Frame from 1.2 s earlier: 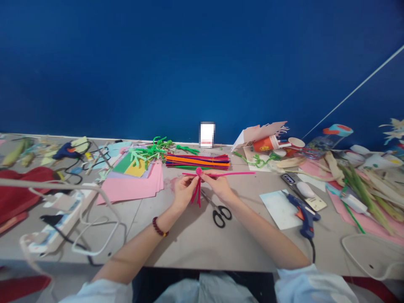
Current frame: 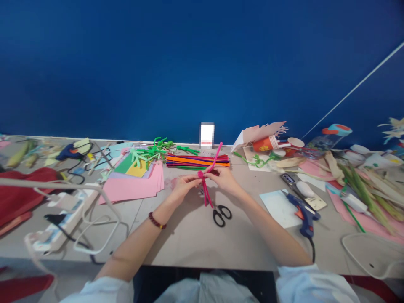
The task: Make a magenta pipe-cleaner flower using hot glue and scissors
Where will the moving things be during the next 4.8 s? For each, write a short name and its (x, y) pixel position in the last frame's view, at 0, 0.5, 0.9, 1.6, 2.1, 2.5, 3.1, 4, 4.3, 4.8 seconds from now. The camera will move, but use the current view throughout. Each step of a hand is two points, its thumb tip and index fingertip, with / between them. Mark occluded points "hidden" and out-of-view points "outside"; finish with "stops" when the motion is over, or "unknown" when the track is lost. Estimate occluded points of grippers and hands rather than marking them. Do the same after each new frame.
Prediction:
magenta pipe-cleaner craft piece: (204, 183) (202, 182) (200, 181) (201, 181) (206, 189) (203, 184) (202, 182) (202, 180) (202, 181) (207, 192)
left hand: (203, 180)/(203, 178) (201, 178)/(200, 178) (195, 175)/(194, 175) (199, 177)/(199, 177) (207, 186)/(207, 187) (205, 181)/(203, 183) (199, 177)/(198, 179) (200, 176)/(197, 176) (200, 178)/(199, 179) (209, 187)/(205, 188)
right hand: (205, 174)/(203, 174) (203, 175)/(199, 176) (199, 178)/(195, 177) (202, 177)/(202, 176) (205, 177)/(207, 178) (203, 176)/(206, 176) (205, 176)/(206, 177) (205, 175)/(206, 176) (206, 177)/(205, 177) (205, 183)/(208, 182)

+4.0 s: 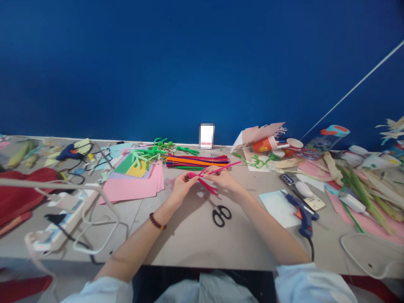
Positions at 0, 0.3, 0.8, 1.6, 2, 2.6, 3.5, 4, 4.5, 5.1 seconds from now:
magenta pipe-cleaner craft piece: (201, 180) (201, 181) (206, 192) (201, 184) (201, 185) (206, 192) (201, 185) (201, 183) (206, 192) (201, 184)
left hand: (199, 177)/(197, 177) (200, 178)/(198, 179) (208, 187)/(205, 189) (199, 178)/(198, 179) (200, 178)/(199, 179) (207, 187)/(205, 189) (200, 179)/(199, 180) (199, 177)/(200, 178) (209, 188)/(205, 189) (201, 179)/(200, 181)

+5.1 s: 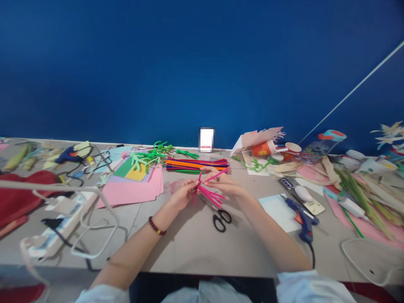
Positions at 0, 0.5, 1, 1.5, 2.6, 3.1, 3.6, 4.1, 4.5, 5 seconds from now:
magenta pipe-cleaner craft piece: (201, 188) (206, 201) (200, 190) (201, 187) (203, 197) (201, 196) (201, 196) (199, 194) (202, 197) (195, 192)
left hand: (201, 182)/(200, 184) (209, 196)/(206, 197) (200, 183)/(200, 185) (200, 181)/(200, 182) (205, 189)/(202, 191) (203, 188)/(201, 191) (203, 188)/(201, 189) (202, 187)/(200, 189) (205, 190)/(203, 192) (198, 183)/(197, 187)
right hand: (204, 184)/(205, 184) (205, 185)/(206, 185) (206, 186)/(204, 186) (208, 174)/(208, 175) (200, 193)/(199, 193) (206, 180)/(207, 181) (199, 191)/(199, 193) (204, 177)/(205, 177) (199, 188)/(201, 191) (205, 176)/(204, 174)

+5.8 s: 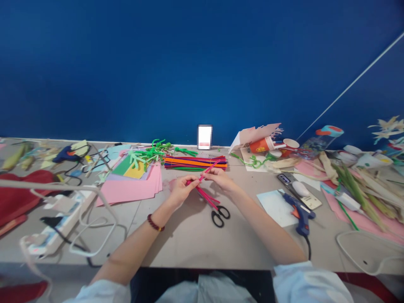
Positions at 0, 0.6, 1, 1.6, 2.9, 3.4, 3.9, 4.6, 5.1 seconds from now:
magenta pipe-cleaner craft piece: (199, 189) (199, 191) (196, 189) (195, 188) (200, 199) (195, 193) (195, 194) (201, 195) (197, 192)
left hand: (200, 181)/(199, 184) (200, 184)/(199, 184) (197, 181)/(196, 184) (197, 180)/(197, 183) (206, 189)/(204, 196) (198, 183)/(199, 186) (201, 185)/(201, 187) (204, 185)/(206, 187) (198, 179)/(198, 184)
right hand: (202, 175)/(203, 175) (198, 185)/(198, 187) (202, 176)/(203, 177) (199, 182)/(201, 182) (199, 185)/(203, 185) (204, 179)/(205, 179) (200, 183)/(203, 184) (204, 176)/(205, 176) (204, 180)/(203, 180)

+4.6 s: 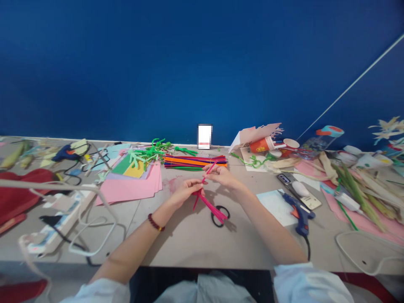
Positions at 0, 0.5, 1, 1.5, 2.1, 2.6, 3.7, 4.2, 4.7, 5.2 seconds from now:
magenta pipe-cleaner craft piece: (201, 194) (197, 191) (197, 199) (194, 192) (202, 187) (200, 187) (199, 187) (202, 185) (199, 188) (200, 183)
left hand: (204, 185)/(206, 186) (198, 179)/(198, 184) (206, 187)/(204, 193) (199, 179)/(200, 184) (202, 183)/(205, 182) (200, 179)/(203, 181) (198, 178)/(201, 180) (202, 180)/(200, 178) (200, 181)/(199, 183) (198, 177)/(198, 177)

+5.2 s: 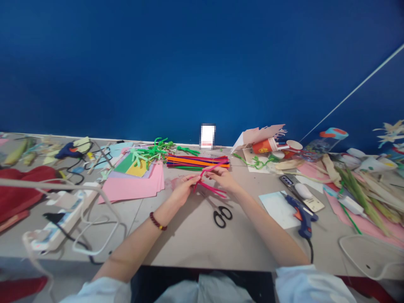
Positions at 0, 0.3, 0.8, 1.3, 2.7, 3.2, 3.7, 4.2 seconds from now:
magenta pipe-cleaner craft piece: (202, 183) (200, 183) (194, 177) (193, 177) (203, 193) (203, 194) (209, 194) (209, 194)
black-handled scissors: (217, 210) (217, 210) (215, 211) (218, 213) (216, 187) (217, 189) (223, 187) (221, 189)
left hand: (201, 177)/(201, 177) (200, 177)/(200, 173) (192, 173)/(192, 167) (191, 173)/(191, 166) (208, 184)/(206, 183) (209, 185)/(207, 185) (201, 160)/(206, 150) (201, 137)/(204, 126)
right hand: (207, 174)/(205, 173) (221, 180)/(220, 185) (224, 218)/(226, 216) (226, 220)/(225, 217) (219, 195)/(222, 192) (221, 197)/(224, 198) (226, 196)/(229, 198) (225, 198)/(228, 199)

